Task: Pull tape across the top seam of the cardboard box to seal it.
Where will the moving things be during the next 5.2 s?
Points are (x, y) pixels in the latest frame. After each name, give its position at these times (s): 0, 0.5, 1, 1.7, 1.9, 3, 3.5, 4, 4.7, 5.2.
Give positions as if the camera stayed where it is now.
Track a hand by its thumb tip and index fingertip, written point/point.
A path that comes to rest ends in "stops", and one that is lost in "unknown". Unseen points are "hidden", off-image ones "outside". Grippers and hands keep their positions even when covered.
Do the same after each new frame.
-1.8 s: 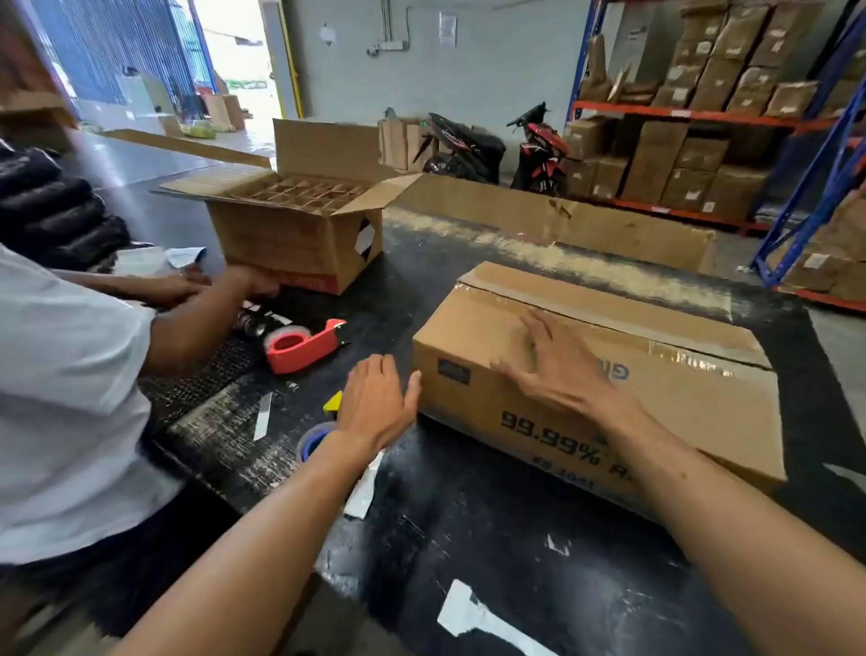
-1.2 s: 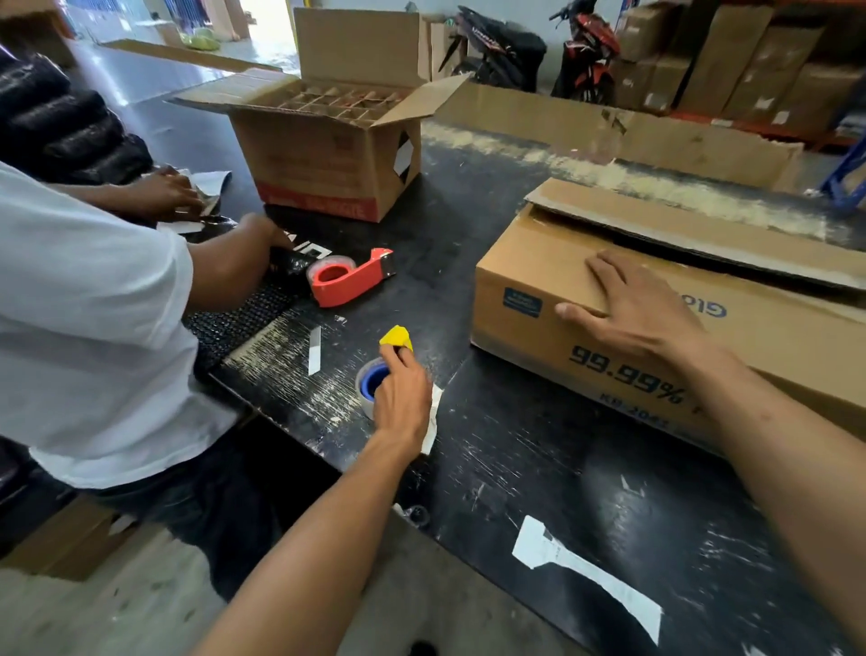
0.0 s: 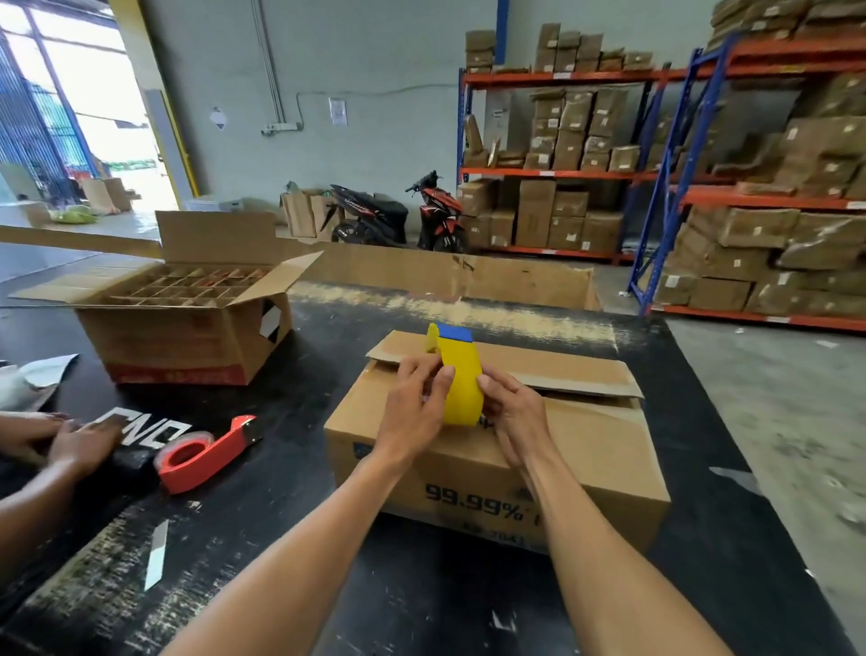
yellow and blue tape dispenser: (457, 376) (480, 375) (509, 354) (549, 297) (541, 305) (478, 348) (451, 353) (441, 353) stops
left hand: (447, 366)/(448, 357) (437, 406)/(433, 383) (448, 418)/(436, 389) (495, 241)/(512, 276) (494, 280)/(500, 288) (391, 341)/(388, 331) (376, 346)/(365, 334) (360, 363)/(364, 366) (391, 359)/(382, 347) (395, 363)/(389, 349)
right hand: (476, 380)/(471, 369) (508, 368)/(502, 357) (526, 336)/(521, 323) (549, 319)/(554, 265) (543, 332)/(547, 273) (483, 361)/(475, 329) (447, 358)/(443, 339) (439, 358)/(432, 338) stops

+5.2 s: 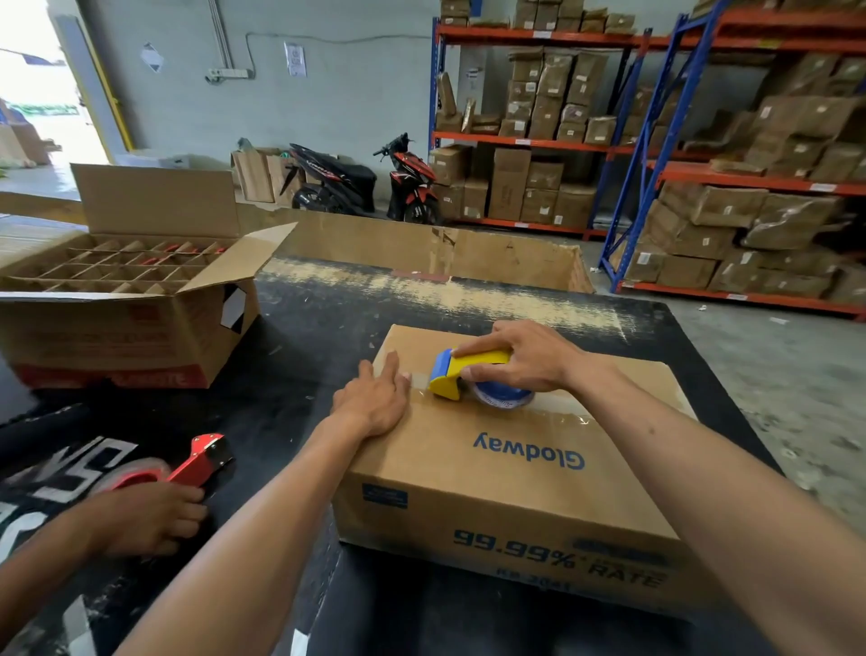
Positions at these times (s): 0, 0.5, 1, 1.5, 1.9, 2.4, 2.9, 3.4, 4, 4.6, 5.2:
yellow and blue tape dispenser: (483, 376) (547, 385) (544, 388) (614, 393) (633, 405) (641, 407) (724, 418) (758, 434) (798, 442) (806, 453) (851, 462)
left hand: (405, 371)/(394, 350) (407, 372)/(391, 352) (484, 404)/(466, 366) (481, 406)/(467, 368) (511, 406)/(487, 361) (557, 422)/(552, 383) (559, 424)/(552, 383) (647, 446)/(612, 380) (702, 477)/(657, 404) (707, 482)/(667, 410) (757, 495)/(697, 413)
right hand: (464, 367)/(453, 346) (533, 379)/(520, 354) (525, 378)/(515, 356) (599, 386)/(579, 362) (623, 404)/(594, 376) (629, 401)/(605, 375) (717, 419)/(686, 389) (753, 431)/(723, 399) (788, 447)/(762, 414) (803, 464)/(770, 430) (841, 470)/(815, 433)

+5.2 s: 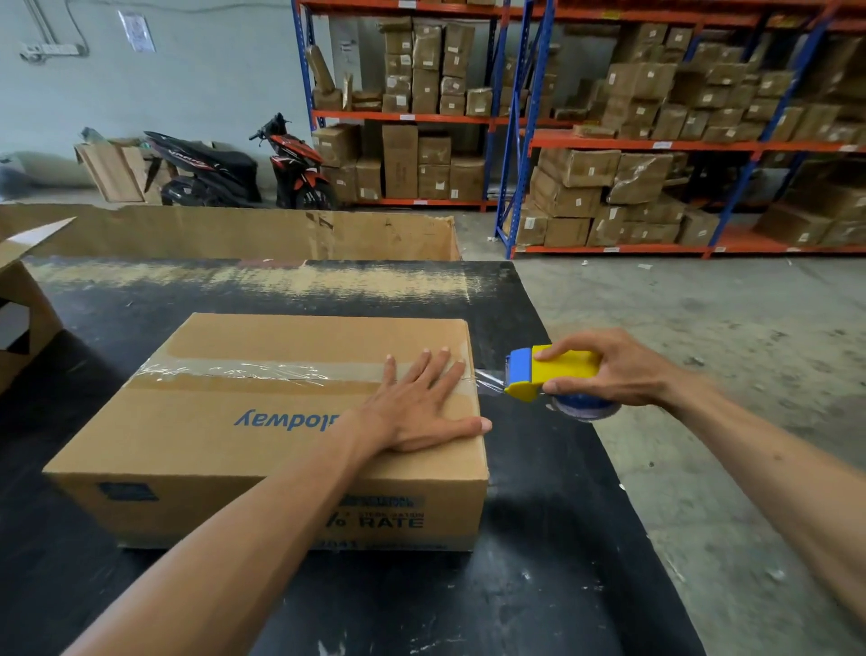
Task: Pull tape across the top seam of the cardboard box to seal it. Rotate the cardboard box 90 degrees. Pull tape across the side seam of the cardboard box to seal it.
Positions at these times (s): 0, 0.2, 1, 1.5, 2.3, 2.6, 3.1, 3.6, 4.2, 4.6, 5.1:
Glodway cardboard box: (287, 433) (287, 433) (287, 433) (296, 420) (304, 430) (313, 430) stops
yellow and blue tape dispenser: (560, 376) (527, 391) (544, 365) (494, 359) (385, 491) (371, 490) (367, 497) (324, 471) (275, 461) (310, 456) (272, 493)
left hand: (486, 421)/(461, 356) (488, 423)/(476, 361) (477, 376)/(445, 343) (379, 441)/(400, 387) (347, 501)/(376, 431) (346, 495)/(348, 405) (291, 451)/(320, 393) (221, 416)/(271, 411) (230, 441)/(239, 402) (154, 448)/(149, 409) (157, 497)/(130, 442)
right hand: (549, 385)/(541, 357) (515, 405)/(509, 378) (530, 382)/(529, 352) (478, 361)/(481, 329) (369, 494)/(384, 438) (350, 494)/(366, 435) (350, 538)/(367, 453) (314, 520)/(322, 427) (263, 510)/(262, 419) (291, 502)/(291, 423) (248, 548)/(255, 470)

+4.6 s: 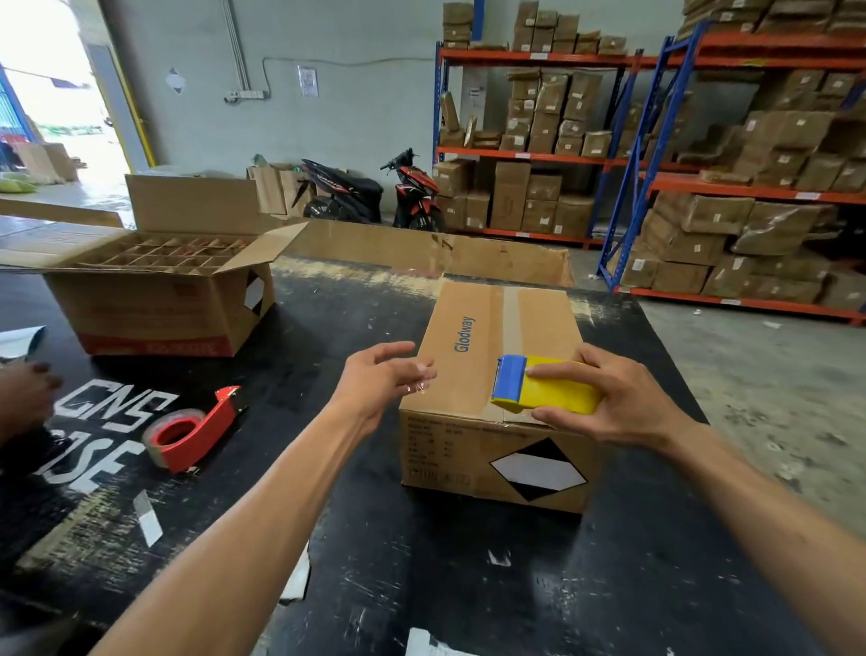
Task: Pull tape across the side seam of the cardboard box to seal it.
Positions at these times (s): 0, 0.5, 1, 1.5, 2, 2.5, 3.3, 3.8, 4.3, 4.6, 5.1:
yellow and blue tape dispenser: (547, 387) (510, 411) (509, 410) (505, 407) (504, 407) (557, 410) (584, 414) (630, 427) (622, 425) (646, 423) (667, 432)
left hand: (427, 371)/(413, 349) (409, 408)/(392, 370) (403, 405)/(376, 360) (435, 418)/(439, 379) (462, 394)/(462, 368) (462, 404)/(447, 384) (520, 427)/(520, 381) (519, 427)/(518, 383) (550, 431)/(547, 382) stops
right hand: (538, 411)/(528, 366) (502, 438)/(490, 397) (499, 436)/(489, 399) (493, 434)/(482, 395) (492, 435)/(483, 396) (546, 432)/(535, 399) (573, 439)/(562, 405) (623, 455)/(602, 417) (619, 455)/(601, 420) (645, 449)/(621, 411) (682, 467)/(654, 415)

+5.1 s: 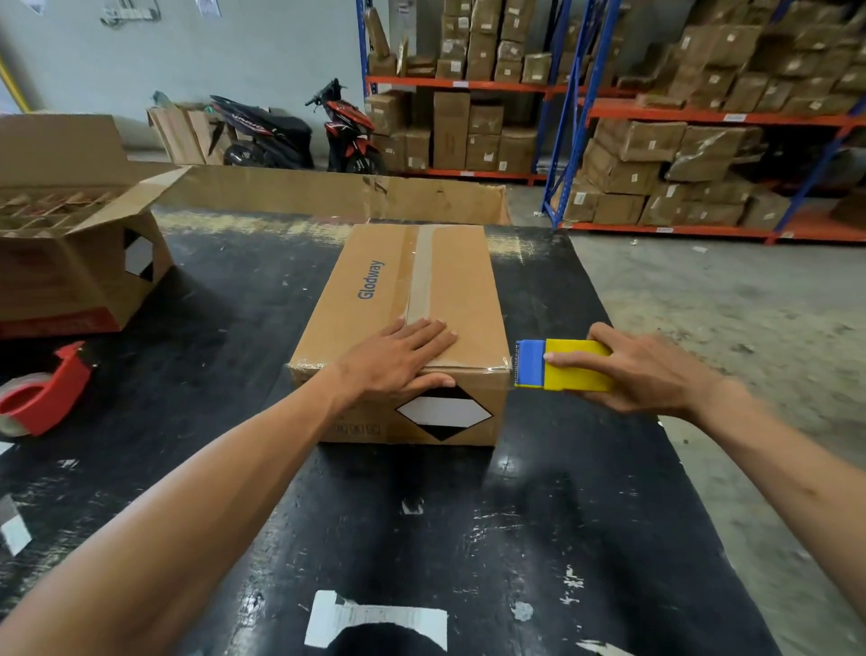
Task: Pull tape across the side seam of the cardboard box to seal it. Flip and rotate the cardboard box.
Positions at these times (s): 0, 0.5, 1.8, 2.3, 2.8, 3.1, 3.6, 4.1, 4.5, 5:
Glodway cardboard box: (406, 334) (406, 334) (406, 334) (401, 344) (395, 348) (389, 350) (380, 344) (349, 346) (389, 337) (455, 336)
yellow and blue tape dispenser: (566, 367) (566, 371) (568, 337) (543, 296) (528, 319) (531, 322) (560, 326) (539, 314) (552, 334) (548, 333)
left hand: (448, 377)/(454, 329) (490, 378)/(500, 333) (487, 357)/(460, 323) (409, 364)/(396, 321) (369, 376)/(379, 329) (435, 368)/(411, 296) (428, 381)/(436, 323) (520, 354)/(457, 308) (465, 398)/(469, 331) (472, 399)/(478, 332)
right hand: (580, 399)/(552, 350) (574, 398)/(550, 353) (565, 383)/(555, 346) (524, 320)/(527, 279) (511, 331)/(517, 290) (516, 329)/(523, 289) (542, 331)/(553, 294) (520, 314)/(533, 279) (532, 331)/(546, 299) (530, 329)/(541, 299)

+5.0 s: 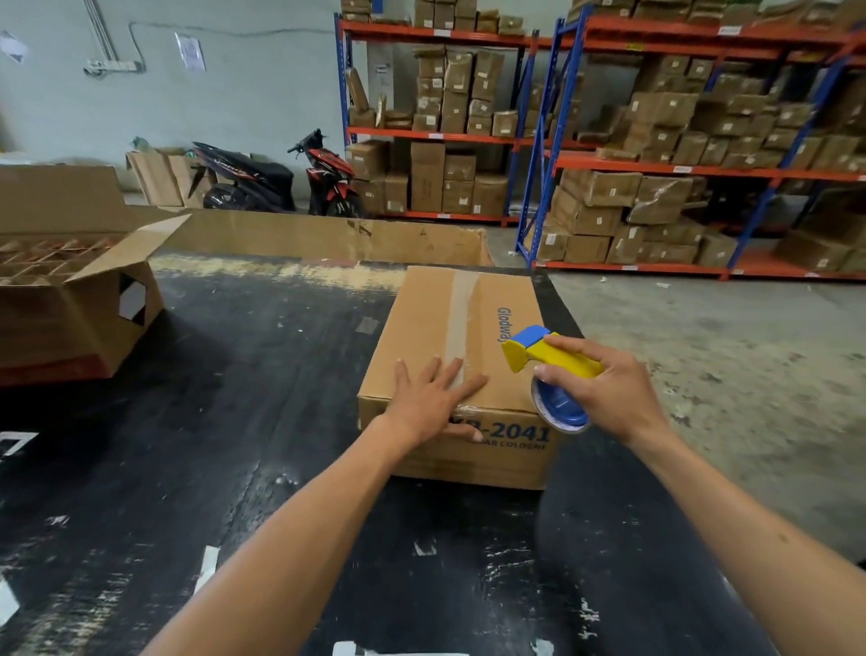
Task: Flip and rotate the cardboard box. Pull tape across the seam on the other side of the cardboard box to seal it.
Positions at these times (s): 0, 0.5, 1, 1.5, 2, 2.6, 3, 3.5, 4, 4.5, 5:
yellow and blue tape dispenser: (555, 371) (542, 382) (548, 345) (485, 364) (468, 366) (483, 387) (472, 402) (468, 399) (462, 401) (518, 403) (536, 402)
left hand: (482, 435)/(483, 370) (481, 431)/(475, 369) (401, 305)/(433, 331) (430, 348)/(441, 345) (412, 350)/(422, 342) (357, 383)/(352, 361) (358, 401)/(343, 378) (368, 401)/(377, 360) (406, 413)/(401, 375) (403, 415)/(400, 380) (446, 412)/(438, 357)
right hand: (538, 368)/(546, 340) (528, 381)/(532, 351) (543, 366)/(550, 316) (482, 397)/(479, 344) (467, 395)/(460, 340) (490, 420)/(461, 374) (482, 434)/(448, 395) (471, 426)/(439, 392) (464, 425)/(434, 391) (519, 431)/(493, 395) (545, 430)/(511, 397)

